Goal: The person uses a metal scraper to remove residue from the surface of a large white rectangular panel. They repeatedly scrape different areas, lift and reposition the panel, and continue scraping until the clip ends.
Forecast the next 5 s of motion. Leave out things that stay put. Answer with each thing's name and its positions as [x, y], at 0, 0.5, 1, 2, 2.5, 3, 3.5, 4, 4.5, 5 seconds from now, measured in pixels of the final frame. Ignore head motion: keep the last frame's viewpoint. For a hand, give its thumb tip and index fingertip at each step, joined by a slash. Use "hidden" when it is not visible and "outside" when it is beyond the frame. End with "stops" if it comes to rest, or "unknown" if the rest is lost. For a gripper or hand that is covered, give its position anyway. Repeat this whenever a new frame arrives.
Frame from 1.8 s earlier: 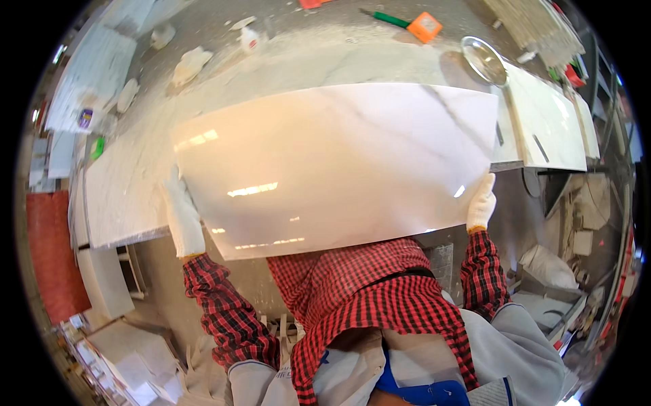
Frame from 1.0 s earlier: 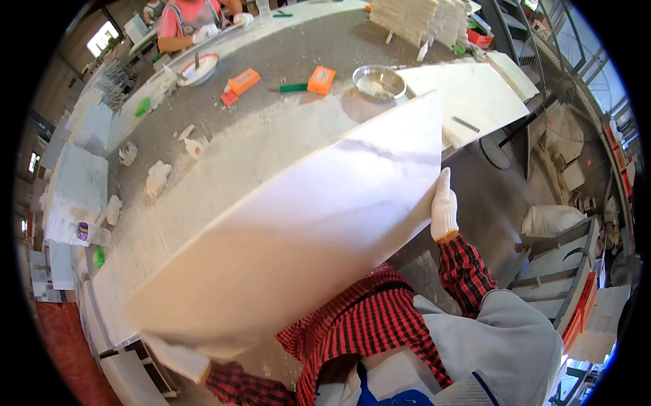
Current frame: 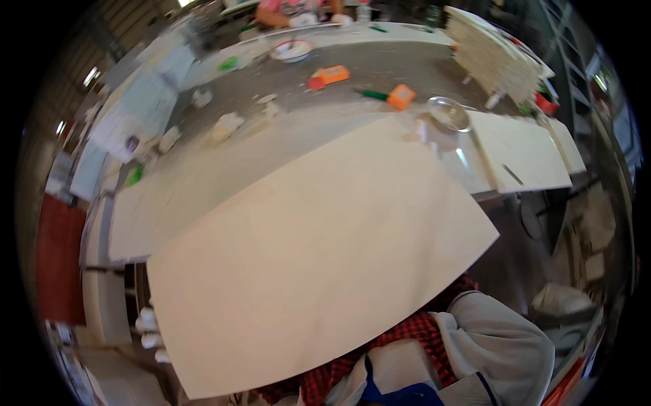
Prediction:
large white marble panel: [320, 259] [298, 279] [292, 232] [267, 232] [203, 273] [149, 311] [138, 351] [153, 351] [140, 337] [122, 324]
left hand: [166, 290]/[159, 288] [176, 296]/[173, 300] [166, 281]/[168, 286] [149, 295]/[160, 299] [138, 322]/[150, 328] outside outside outside outside [148, 405]/[159, 401]
right hand: [278, 180]/[249, 177] [191, 290]/[172, 302] [319, 218]/[300, 230] [372, 176]/[362, 189] [318, 163]/[315, 174] [133, 185]/[143, 190] [102, 270]/[119, 269] [123, 267]/[139, 265] [123, 248]/[139, 251] [107, 241]/[118, 247]

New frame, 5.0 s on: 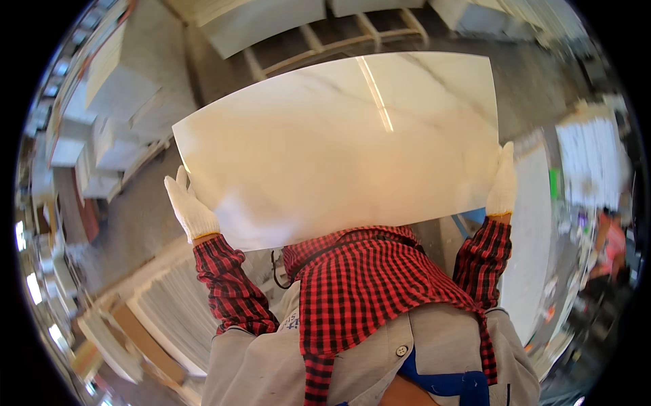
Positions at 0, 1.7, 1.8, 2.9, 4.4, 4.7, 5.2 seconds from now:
large white marble panel: [346, 145] [589, 161] [591, 165] [592, 203] [590, 192] [594, 192] [597, 194]
left hand: [166, 178]/[185, 166] [585, 97]/[570, 86] [590, 105]/[577, 94] [607, 173]/[601, 166] [595, 164]/[591, 150] [597, 163]/[593, 150] [601, 166]/[599, 157]
right hand: [508, 146]/[485, 143] [594, 214]/[586, 210] [594, 216]/[587, 214] [590, 239]/[585, 236] [593, 194]/[596, 197] [594, 193]/[598, 190] [601, 203]/[603, 203]

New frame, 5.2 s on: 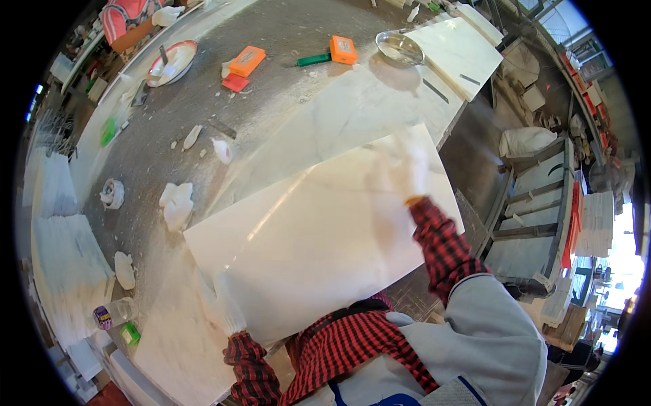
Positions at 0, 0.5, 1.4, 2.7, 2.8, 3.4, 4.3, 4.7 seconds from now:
large white marble panel: [325, 228] [335, 227] [322, 243] stops
flat metal scraper blade: hidden hidden [370, 241] [302, 318] [304, 318] [305, 279] [297, 294] [286, 311]
left hand: [218, 274]/[201, 264] [229, 256]/[215, 255] [223, 296]/[207, 289] [303, 318]/[307, 324] [300, 317]/[304, 322] [269, 330]/[263, 325] stops
right hand: [380, 153]/[386, 133] [418, 67]/[411, 55] [380, 256]/[380, 246] [319, 330]/[313, 317] [321, 327]/[316, 317] [317, 289]/[311, 274] [313, 297]/[303, 287] [301, 313]/[291, 306]

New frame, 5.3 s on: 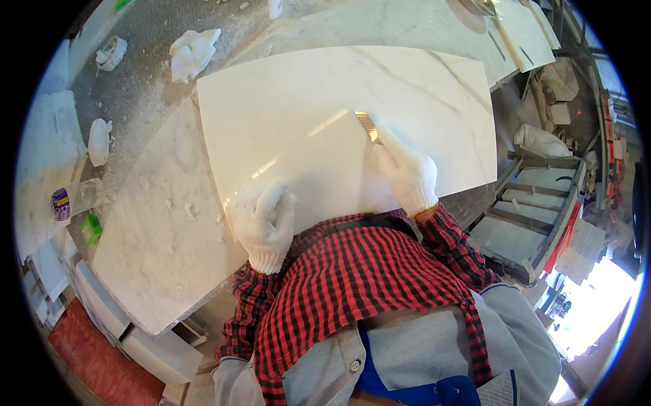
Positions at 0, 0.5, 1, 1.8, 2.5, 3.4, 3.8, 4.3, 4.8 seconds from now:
large white marble panel: [348, 130] [348, 130] [363, 123] [359, 122] [364, 121] [352, 127] stops
flat metal scraper blade: [368, 128] [342, 166] [470, 126] [473, 135] [478, 133] [524, 94] [554, 10] outside outside
left hand: [286, 196]/[284, 187] [287, 186]/[287, 175] [324, 179]/[325, 167] [426, 184]/[435, 168] [431, 177]/[439, 161] [472, 156]/[477, 139] [535, 126]/[536, 117] [522, 84]/[523, 76] [510, 88]/[510, 81]
right hand: [379, 150]/[381, 127] [370, 178]/[358, 160] [470, 144]/[478, 129] [472, 152]/[478, 139] [476, 151]/[483, 138] [528, 109]/[522, 100] [557, 15]/[552, 14] outside [521, 2]/[519, 3]

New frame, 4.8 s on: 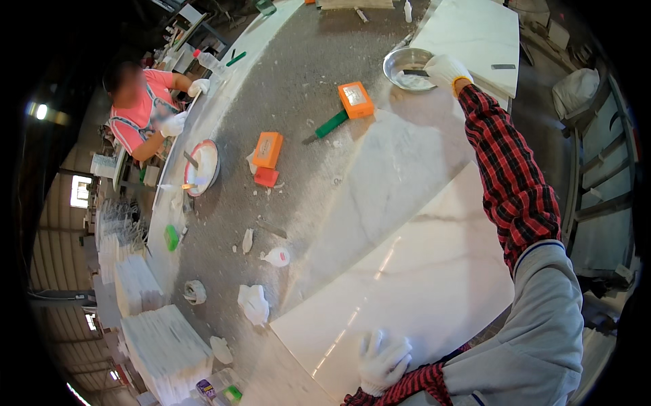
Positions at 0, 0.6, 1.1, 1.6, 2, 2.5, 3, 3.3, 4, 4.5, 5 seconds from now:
flat metal scraper blade: [417, 73] [418, 297] [386, 382] [372, 382] [368, 384] [365, 391] [357, 398] [356, 395] stops
left hand: [406, 354]/[407, 347] [384, 387]/[385, 384] outside outside outside outside stops
right hand: [431, 73]/[431, 73] [430, 301]/[428, 294] [397, 386]/[396, 378] [384, 384]/[383, 378] [386, 388]/[377, 385] [372, 400]/[371, 390] [366, 405]/[362, 399] [366, 404]/[364, 398] [370, 403]/[365, 398] stops

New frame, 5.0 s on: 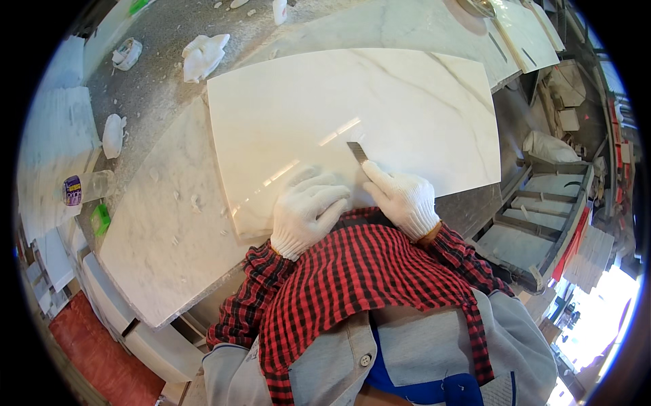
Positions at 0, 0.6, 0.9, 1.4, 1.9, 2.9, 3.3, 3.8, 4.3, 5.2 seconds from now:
flat metal scraper blade: [359, 154] [415, 83] [423, 26] [433, 20] [433, 35] [435, 41] [435, 41] [434, 41] [432, 39] [430, 34]
small white glue bottle: [280, 10] [280, 10] [280, 10] [273, 5] [319, 159] [339, 175] [338, 175] [338, 171] [340, 165] [333, 150]
left hand: [342, 198]/[343, 195] [302, 131]/[298, 119] [290, 17]/[265, 11] outside [374, 136]/[368, 136] [397, 158]/[386, 169] [396, 156]/[386, 168] [397, 151]/[386, 162] [396, 141]/[388, 153] [388, 121]/[379, 127]
right hand: [372, 184]/[369, 163] [423, 112]/[423, 96] [423, 45]/[424, 36] [434, 38]/[433, 30] [434, 52]/[432, 46] [438, 58]/[436, 52] [437, 58]/[434, 52] [436, 58]/[434, 51] [435, 57]/[432, 50] [434, 52]/[430, 46]

